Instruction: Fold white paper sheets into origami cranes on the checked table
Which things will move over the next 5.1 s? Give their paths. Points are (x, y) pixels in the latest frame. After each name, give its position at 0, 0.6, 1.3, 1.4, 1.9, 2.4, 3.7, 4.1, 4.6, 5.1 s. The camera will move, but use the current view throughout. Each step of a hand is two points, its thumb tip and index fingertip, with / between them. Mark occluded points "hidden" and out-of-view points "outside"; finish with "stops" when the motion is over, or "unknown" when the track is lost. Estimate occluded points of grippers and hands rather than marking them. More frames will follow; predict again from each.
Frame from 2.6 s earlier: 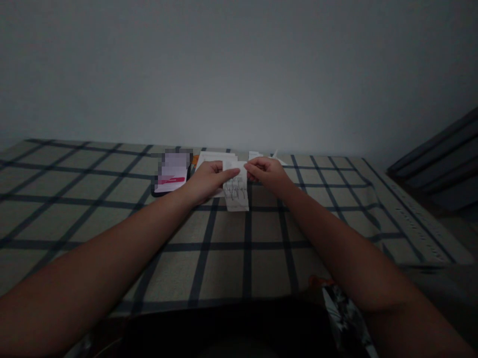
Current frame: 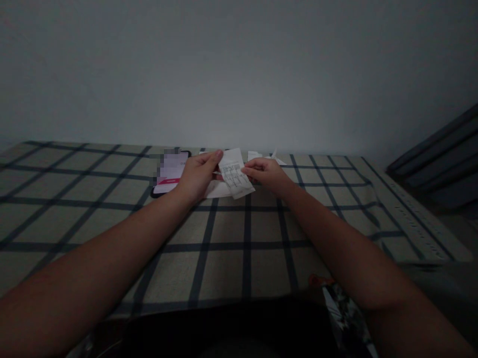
folded white printed paper sheet: (235, 173) (239, 167) (238, 165) (237, 164) (239, 162) (242, 160) (238, 164) (237, 166) (237, 172) (237, 172)
left hand: (224, 152)/(228, 160) (235, 161)/(233, 168) (239, 170)/(236, 174) (238, 170)/(234, 175) (236, 167)/(234, 174) (239, 169)/(237, 176) (233, 165)/(235, 169) (234, 163)/(234, 170) (234, 163)/(232, 172) (231, 162)/(233, 166)
right hand: (241, 171)/(243, 173) (246, 165)/(248, 168) (246, 164)/(248, 166) (246, 162)/(247, 166) (245, 166)/(246, 169) (248, 162)/(249, 164) (245, 168)/(246, 170) (246, 166)/(245, 166) (245, 170)/(246, 171) (244, 171)/(246, 172)

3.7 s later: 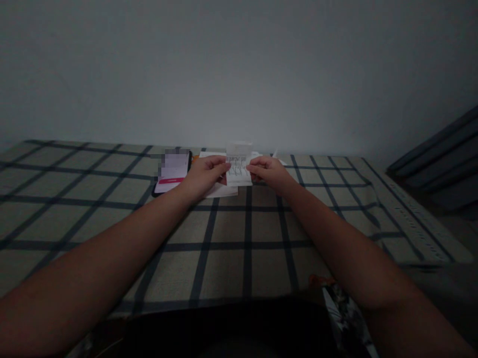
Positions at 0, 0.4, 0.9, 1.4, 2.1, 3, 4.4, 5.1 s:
folded white printed paper sheet: (239, 164) (238, 166) (238, 172) (238, 172) (237, 174) (242, 163) (246, 155) (240, 160)
left hand: (234, 165)/(236, 169) (235, 163)/(235, 170) (235, 163)/(233, 172) (232, 162)/(234, 166) (228, 160)/(232, 154) (238, 172)/(239, 174) (238, 175)/(241, 175) (233, 160)/(233, 166)
right hand: (246, 168)/(247, 170) (247, 166)/(246, 166) (246, 170)/(247, 171) (245, 171)/(247, 172) (244, 173)/(245, 173) (248, 164)/(251, 165) (252, 158)/(255, 160) (247, 164)/(249, 169)

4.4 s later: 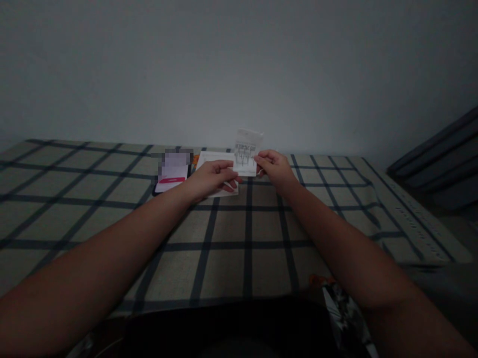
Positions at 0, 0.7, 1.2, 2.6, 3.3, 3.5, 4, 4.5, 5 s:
folded white printed paper sheet: (246, 154) (241, 160) (241, 163) (238, 161) (232, 158) (232, 157) (238, 161) (239, 164) (240, 171)
left hand: (239, 174)/(241, 174) (233, 159)/(234, 166) (234, 163)/(231, 156) (228, 153)/(230, 156) (226, 162)/(227, 153) (228, 160)/(230, 154) (240, 168)/(238, 159) (238, 166)/(235, 163) (238, 172)/(237, 167)
right hand: (253, 157)/(255, 159) (248, 164)/(249, 169) (246, 166)/(249, 172) (255, 159)/(259, 163) (240, 181)/(240, 171) (244, 172)/(244, 173) (249, 163)/(251, 168) (248, 163)/(247, 164) (246, 166)/(247, 171)

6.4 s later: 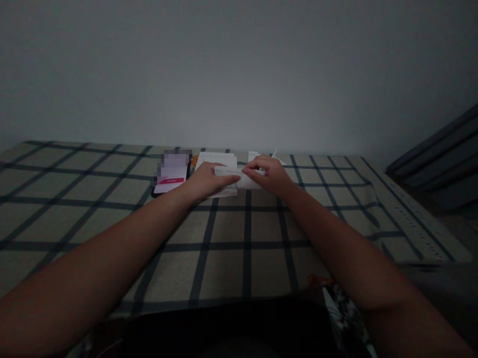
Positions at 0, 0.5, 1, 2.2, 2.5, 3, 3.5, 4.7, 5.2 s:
left hand: (241, 178)/(239, 174) (237, 170)/(235, 163) (237, 167)/(236, 160) (240, 168)/(234, 172) (239, 168)/(234, 173) (239, 174)/(233, 181) (239, 175)/(231, 183) (239, 176)/(233, 184) (236, 168)/(233, 175)
right hand: (244, 171)/(245, 173) (247, 163)/(252, 168) (247, 163)/(253, 169) (242, 171)/(242, 172) (241, 171)/(243, 174) (241, 173)/(250, 180) (241, 171)/(252, 179) (247, 160)/(251, 175) (241, 171)/(246, 182)

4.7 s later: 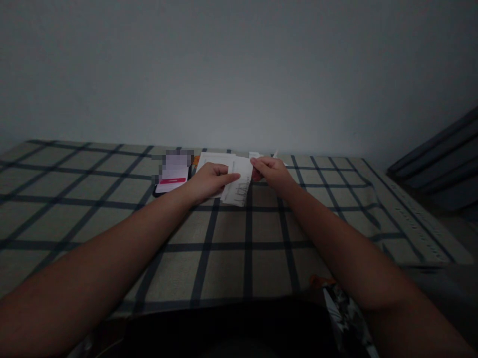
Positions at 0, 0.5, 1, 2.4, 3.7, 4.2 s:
folded white printed paper sheet: (238, 181) (235, 172) (236, 171) (229, 160) (236, 184) (233, 186)
left hand: (240, 177)/(235, 184) (238, 168)/(234, 175) (238, 167)/(230, 177) (232, 164)/(231, 169) (241, 179)/(240, 181) (239, 185)/(236, 188)
right hand: (249, 160)/(252, 175) (243, 171)/(248, 182) stops

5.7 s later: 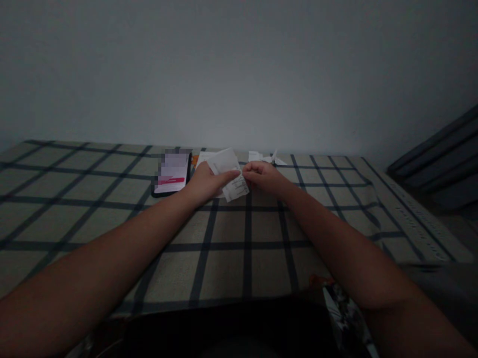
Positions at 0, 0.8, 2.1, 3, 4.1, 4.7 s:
folded white printed paper sheet: (229, 175) (225, 169) (231, 188) (228, 195) (228, 194) (226, 191)
left hand: (240, 173)/(235, 169) (236, 166)/(232, 162) (239, 187)/(241, 181) (237, 196)/(236, 194) stops

